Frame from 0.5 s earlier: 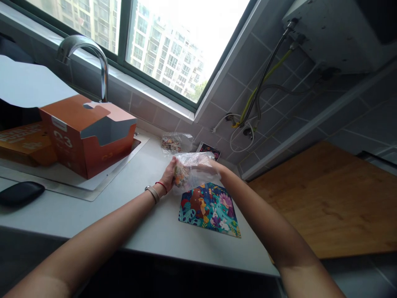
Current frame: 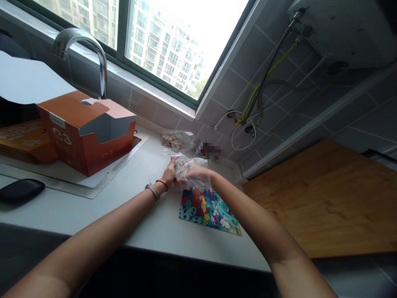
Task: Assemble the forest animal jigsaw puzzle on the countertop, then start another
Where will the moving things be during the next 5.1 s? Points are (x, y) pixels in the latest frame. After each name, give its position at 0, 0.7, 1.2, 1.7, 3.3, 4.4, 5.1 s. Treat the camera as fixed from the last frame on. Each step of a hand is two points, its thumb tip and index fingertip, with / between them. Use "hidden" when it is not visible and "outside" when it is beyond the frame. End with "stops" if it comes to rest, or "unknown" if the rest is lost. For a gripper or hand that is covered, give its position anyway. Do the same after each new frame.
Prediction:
clear plastic bag: (191, 171) (192, 169) (194, 176) (195, 181) (166, 149) stops
stack of jigsaw pieces: (182, 171) (183, 169) (185, 173) (190, 177) (249, 200) (250, 201) (257, 203)
left hand: (174, 155)/(182, 155) (174, 153)/(183, 152) (178, 157)/(187, 160) (186, 162)/(190, 164) (160, 159)/(150, 136) (193, 177)/(193, 171) (203, 152)/(199, 151)
right hand: (178, 180)/(178, 172) (185, 176)/(184, 164) (182, 186)/(179, 175) (179, 190)/(182, 174) (243, 198)/(244, 193) (249, 197)/(252, 191) (265, 198)/(254, 192)

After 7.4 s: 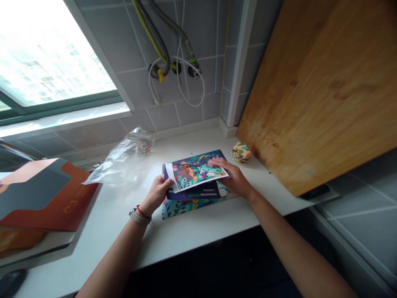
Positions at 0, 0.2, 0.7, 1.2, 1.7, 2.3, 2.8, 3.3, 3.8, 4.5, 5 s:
folded picture leaflet: (195, 175) (203, 176) (207, 175) (206, 168) (204, 189) (196, 187) (190, 190) (190, 189) (185, 193) (181, 192) (189, 185)
left hand: (174, 180)/(177, 185) (179, 186)/(180, 192) (185, 184)/(188, 181) (178, 179)/(179, 162) (174, 172)/(170, 158) (163, 168)/(158, 156) (159, 165)/(153, 156) (155, 165)/(146, 156) (153, 164)/(149, 157) (155, 164)/(157, 160) (176, 177)/(176, 163)
right hand: (213, 179)/(210, 164) (224, 160)/(223, 168) (227, 158)/(232, 169) (229, 156)/(229, 164) (252, 152)/(228, 167) (235, 164)/(222, 171) (227, 177)/(214, 181) (216, 176)/(206, 171) (211, 178)/(207, 183) (215, 186)/(210, 187) (222, 172)/(213, 169)

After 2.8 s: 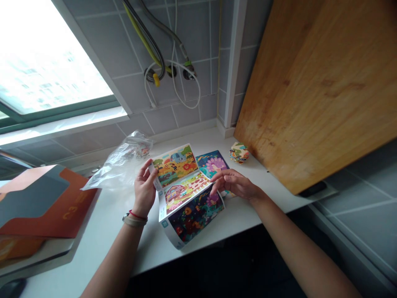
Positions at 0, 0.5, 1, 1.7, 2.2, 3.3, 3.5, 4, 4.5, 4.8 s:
folded picture leaflet: (187, 192) (188, 191) (186, 194) (183, 192) (190, 186) (186, 179) (187, 179) (186, 182) (190, 185) (190, 173)
left hand: (157, 168)/(151, 159) (153, 168)/(144, 159) (151, 167)/(147, 161) (153, 168)/(155, 163) (174, 180)/(174, 165) (166, 171)/(166, 163) (171, 174)/(168, 163) (165, 172)/(165, 163) (163, 174)/(168, 164) (155, 171)/(157, 161)
right hand: (224, 178)/(211, 182) (213, 177)/(204, 172) (209, 179)/(205, 185) (213, 187)/(209, 188) (220, 172)/(211, 170) (207, 178)/(207, 168) (208, 177)/(210, 169) (207, 179)/(211, 175) (209, 174)/(205, 170) (200, 157)/(201, 156)

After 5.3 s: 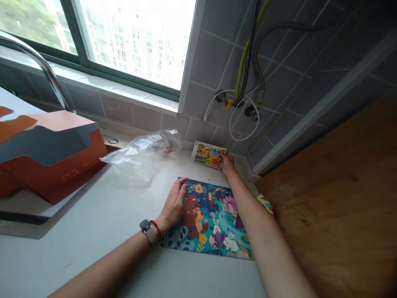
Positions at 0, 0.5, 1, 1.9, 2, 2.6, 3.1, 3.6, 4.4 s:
left hand: (185, 184)/(188, 179) (185, 184)/(190, 181) (185, 183)/(190, 181) (185, 183)/(193, 186) (186, 183)/(193, 186) (186, 184)/(194, 190) stops
right hand: (219, 149)/(222, 151) (217, 156)/(222, 154) (218, 160)/(224, 155) (217, 165)/(221, 165) (217, 165)/(221, 162) (217, 152)/(220, 154) (218, 149)/(220, 151) (218, 152)/(221, 152) (216, 158)/(218, 156)

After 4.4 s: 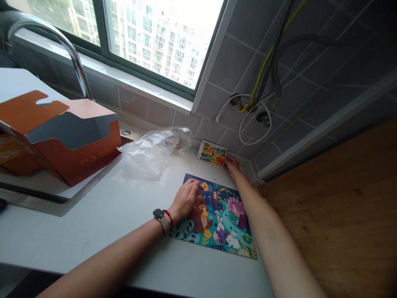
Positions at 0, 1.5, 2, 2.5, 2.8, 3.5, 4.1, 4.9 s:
stack of jigsaw pieces: (269, 207) (269, 207) (263, 209) (260, 204) (260, 202) (262, 209) (262, 209) (264, 211)
left hand: (197, 181)/(204, 190) (197, 179)/(201, 190) (198, 180)/(201, 191) (198, 180)/(202, 192) (199, 180)/(202, 192) (200, 180)/(202, 192) (201, 181)/(203, 192) (207, 184)/(206, 188)
right hand: (222, 159)/(224, 157) (263, 198)/(267, 186) (251, 208)/(260, 197) (251, 207)/(259, 193) (254, 207)/(257, 192) (257, 213)/(259, 200) (258, 209)/(260, 200) (225, 200)/(225, 188)

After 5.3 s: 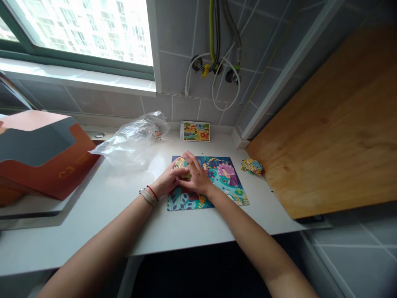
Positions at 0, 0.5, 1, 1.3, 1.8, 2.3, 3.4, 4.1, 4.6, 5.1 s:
small bunch of jigsaw pieces: (181, 166) (181, 164) (176, 161) (173, 160) (175, 160) (174, 161) (176, 162) (158, 155) stops
green and teal jigsaw piece: hidden hidden (199, 159) (197, 159) (198, 160) (195, 165) (200, 169) (203, 173) (191, 168) (189, 173)
olive green corner jigsaw piece: hidden hidden (183, 160) (185, 162) (191, 161) (188, 164) (190, 165) (193, 166) (181, 161) (178, 161)
left hand: (190, 168)/(189, 158) (190, 164)/(185, 157) (181, 158)/(176, 151) (185, 161)/(176, 151) (188, 161)/(178, 151) (188, 162)/(179, 152) (188, 163)/(181, 154) (159, 145)/(155, 145) (155, 145)/(151, 145) (156, 145)/(154, 148)
right hand: (176, 180)/(181, 153) (189, 169)/(191, 162) (200, 160)/(201, 151) (199, 161)/(198, 156) (196, 165)/(196, 164) (191, 170)/(189, 168) (197, 163)/(197, 162) (197, 163)/(201, 167) (184, 160)/(188, 163) (182, 163)/(182, 160)

